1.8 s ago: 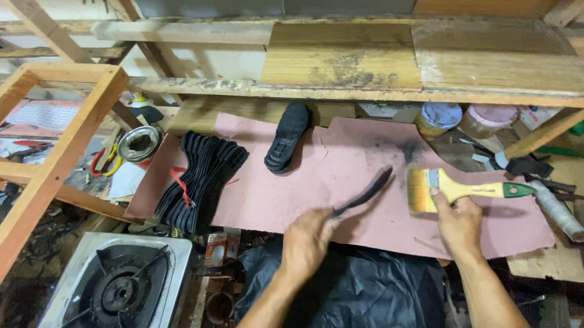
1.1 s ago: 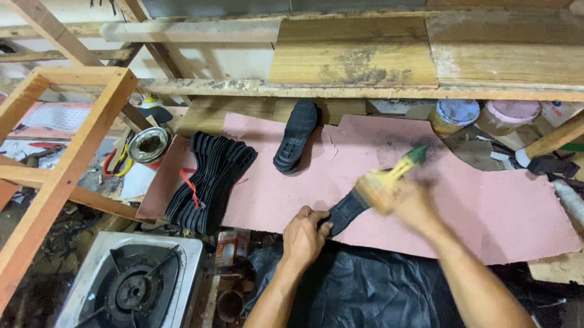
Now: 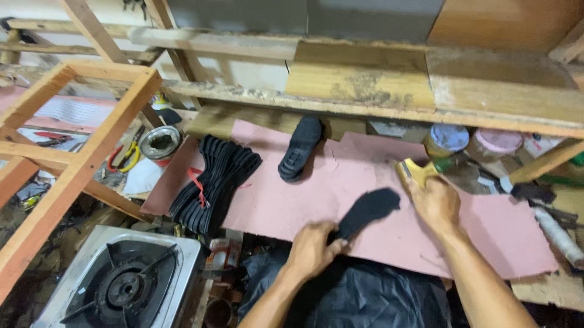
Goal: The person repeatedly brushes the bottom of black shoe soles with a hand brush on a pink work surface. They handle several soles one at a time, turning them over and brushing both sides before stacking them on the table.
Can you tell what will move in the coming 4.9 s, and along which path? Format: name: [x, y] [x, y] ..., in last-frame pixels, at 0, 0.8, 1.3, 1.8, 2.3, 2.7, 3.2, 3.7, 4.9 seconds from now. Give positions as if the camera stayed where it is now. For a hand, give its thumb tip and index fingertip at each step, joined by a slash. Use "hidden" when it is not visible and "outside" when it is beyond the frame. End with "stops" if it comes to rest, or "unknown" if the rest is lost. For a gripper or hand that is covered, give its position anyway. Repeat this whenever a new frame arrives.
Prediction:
wide paintbrush with yellow and green handle: [420, 171] [329, 223] [400, 193] [397, 196] [397, 194] [398, 196] [395, 197] [407, 191] [358, 253]
black shoe sole: [363, 214] [324, 241] [319, 184] [299, 147] stops
black shoe sole: hidden hidden hidden hidden hidden [244, 164] [288, 195] [334, 228] [354, 217]
left hand: [341, 245]/[334, 234] [305, 264]/[308, 255] [285, 215]/[298, 195] [277, 157]/[275, 151] [250, 191]/[248, 178] [252, 177]/[259, 163] [279, 192]/[290, 167] [296, 246]/[292, 238] [319, 253]/[318, 236]
right hand: [407, 179]/[420, 187] [327, 234]/[337, 237] [383, 193]/[389, 205] [381, 197]/[389, 210] [380, 196]/[387, 202] [381, 197]/[389, 208] [380, 199]/[388, 212] [390, 196]/[392, 194] [345, 264]/[345, 254]

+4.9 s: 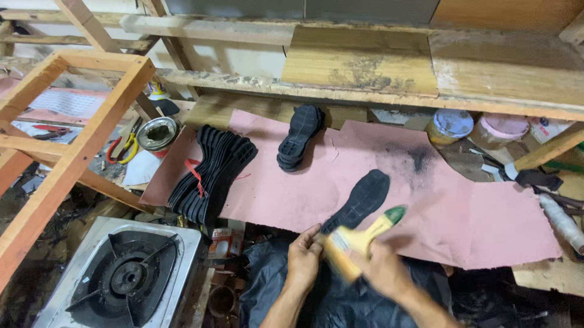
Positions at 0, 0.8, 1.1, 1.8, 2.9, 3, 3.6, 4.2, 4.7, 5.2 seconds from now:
wide paintbrush with yellow and green handle: [360, 241] [351, 252] [349, 216] [319, 256] [368, 178] [346, 211] [330, 224] [402, 173] [400, 179] [397, 177]
black shoe sole: [356, 205] [354, 208] [357, 201] [341, 206] [336, 211] [339, 209] [333, 206] [335, 200] [299, 131] [299, 132]
left hand: [320, 241]/[319, 224] [315, 238]/[320, 223] [328, 256]/[325, 232] [309, 242]/[318, 234] [315, 242]/[310, 228] [322, 250]/[315, 229] [302, 243]/[302, 234] [298, 224]/[298, 209] [280, 143]/[275, 142] [252, 168]/[245, 152]
right hand: [346, 252]/[346, 242] [344, 261]/[344, 256] [346, 227]/[363, 233] [320, 266]/[326, 259] [371, 185]/[366, 174] [352, 221]/[357, 213] [329, 224]/[337, 225] [383, 170]/[392, 187] [384, 179]/[390, 189] [381, 179]/[387, 183]

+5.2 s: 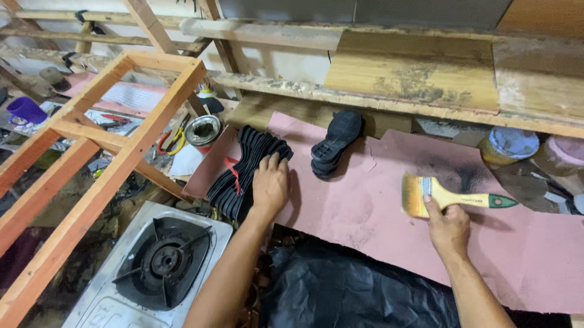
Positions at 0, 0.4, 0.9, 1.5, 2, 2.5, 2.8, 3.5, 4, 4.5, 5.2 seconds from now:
wide paintbrush with yellow and green handle: [445, 198] [447, 202] [453, 198] [423, 196] [395, 262] [378, 283] [374, 285] [403, 215] [412, 227] [445, 183] [364, 263]
black shoe sole: hidden [283, 161] [336, 213] [380, 233] [389, 230] [388, 231] [387, 234] [403, 213] [412, 211] [404, 221] [377, 226]
left hand: [289, 172]/[284, 156] [296, 170]/[298, 163] [303, 189]/[292, 182] [340, 257]/[339, 250] [345, 269]/[349, 259] [347, 271]/[349, 253] [343, 269]/[348, 255] [353, 262]/[354, 251] [380, 258]/[384, 238] [380, 263]/[380, 248] [338, 268]/[341, 253]
right hand: [426, 198]/[432, 202] [428, 203]/[431, 208] [435, 199]/[435, 201] [413, 210]/[413, 197] [382, 275]/[386, 265] [376, 293]/[379, 288] [368, 292]/[379, 290] [397, 225]/[397, 222] [408, 234]/[416, 238] [434, 189]/[442, 194] [359, 278]/[357, 265]

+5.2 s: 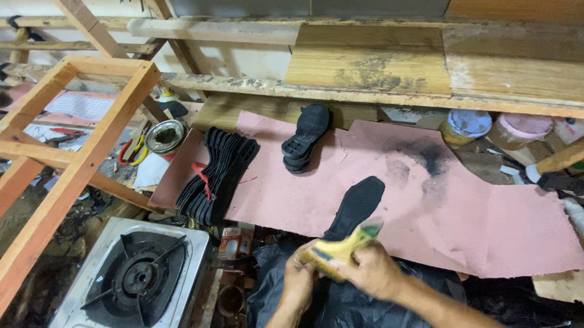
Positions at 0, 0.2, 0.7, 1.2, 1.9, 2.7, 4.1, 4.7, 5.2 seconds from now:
wide paintbrush with yellow and green handle: [340, 250] [360, 194] [345, 239] [358, 198] [398, 182] [425, 182] [420, 185] [359, 208] [405, 173]
black shoe sole: [352, 212] [348, 221] [355, 211] [348, 216] [336, 218] [312, 152] [308, 130] stops
black shoe sole: hidden hidden hidden hidden hidden hidden [257, 189] [343, 226] [357, 208]
left hand: [318, 258]/[320, 243] [319, 255]/[320, 244] [320, 253]/[327, 243] [325, 251]/[323, 239] [309, 243]/[308, 228] [296, 169]/[295, 148] [259, 190]/[250, 170] [316, 242]/[308, 224] [325, 240]/[323, 228]
right hand: [336, 264]/[333, 252] [361, 202]/[366, 209] [340, 254]/[352, 253] [356, 209]/[365, 213] [381, 194]/[383, 198] [407, 182]/[413, 186] [404, 188]/[412, 198] [355, 224]/[357, 218] [393, 182]/[399, 184]

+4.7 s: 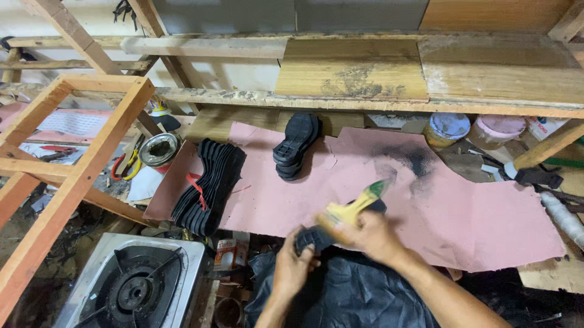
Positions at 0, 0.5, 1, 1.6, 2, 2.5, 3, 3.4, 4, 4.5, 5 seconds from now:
wide paintbrush with yellow and green handle: [349, 211] [391, 175] [366, 222] [367, 223] [339, 259] [350, 229] [412, 176] [438, 182] [350, 231] [369, 252] [392, 153]
black shoe sole: [336, 230] [348, 212] [351, 211] [354, 214] [353, 219] [354, 215] [351, 220] [350, 213] [350, 215] [347, 213] [348, 208]
left hand: [310, 247]/[301, 230] [318, 245]/[316, 233] [318, 248]/[320, 233] [318, 252]/[319, 235] [307, 242]/[319, 235] [312, 244]/[319, 239] [329, 261]/[321, 236] [321, 236]/[323, 226] [317, 248]/[326, 240] [311, 245]/[312, 238] [322, 243]/[315, 229]
right hand: [347, 227]/[348, 222] [380, 185]/[386, 186] [352, 230]/[362, 235] [345, 246]/[353, 248] [335, 259]/[340, 253] [340, 246]/[350, 249] [397, 182]/[411, 188] [412, 190]/[416, 193] [345, 240]/[348, 236] [360, 269]/[357, 257] [380, 162]/[389, 168]

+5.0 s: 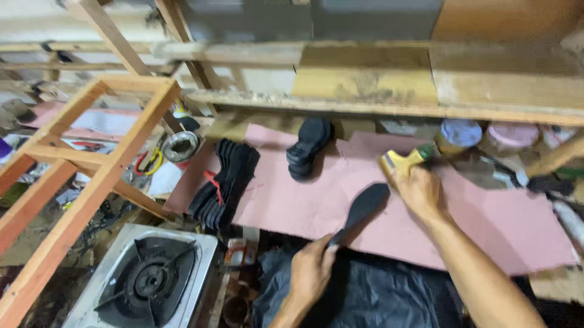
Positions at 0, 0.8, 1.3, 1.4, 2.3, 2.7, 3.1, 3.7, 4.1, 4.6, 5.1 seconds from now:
wide paintbrush with yellow and green handle: [404, 162] [395, 171] [411, 184] [419, 192] [413, 204] [414, 204] [412, 204] [410, 201] [403, 209] [394, 209] [391, 215]
black shoe sole: [359, 215] [346, 233] [348, 213] [342, 192] [302, 151] [314, 155] hidden hidden hidden hidden hidden
small stack of black shoe soles: [309, 149] [309, 149] [309, 149] [309, 149] [309, 149] [317, 159] [312, 175] [310, 179] [383, 230] outside outside
left hand: [331, 248]/[325, 234] [315, 261]/[318, 248] [313, 240]/[317, 219] [311, 215]/[318, 194] [304, 146]/[301, 155] [320, 156]/[313, 161] [315, 193]/[296, 156] [312, 188]/[297, 175] [345, 236]/[344, 223] [538, 63]/[534, 90] [554, 55]/[578, 72]
right hand: [392, 171]/[401, 178] [379, 188]/[383, 193] [395, 187]/[408, 198] [399, 192]/[408, 201] [397, 204]/[405, 211] [396, 205]/[404, 216] [394, 205]/[402, 216] [392, 203]/[401, 215] [393, 213]/[399, 215] [380, 211]/[388, 211] [381, 217]/[384, 220]

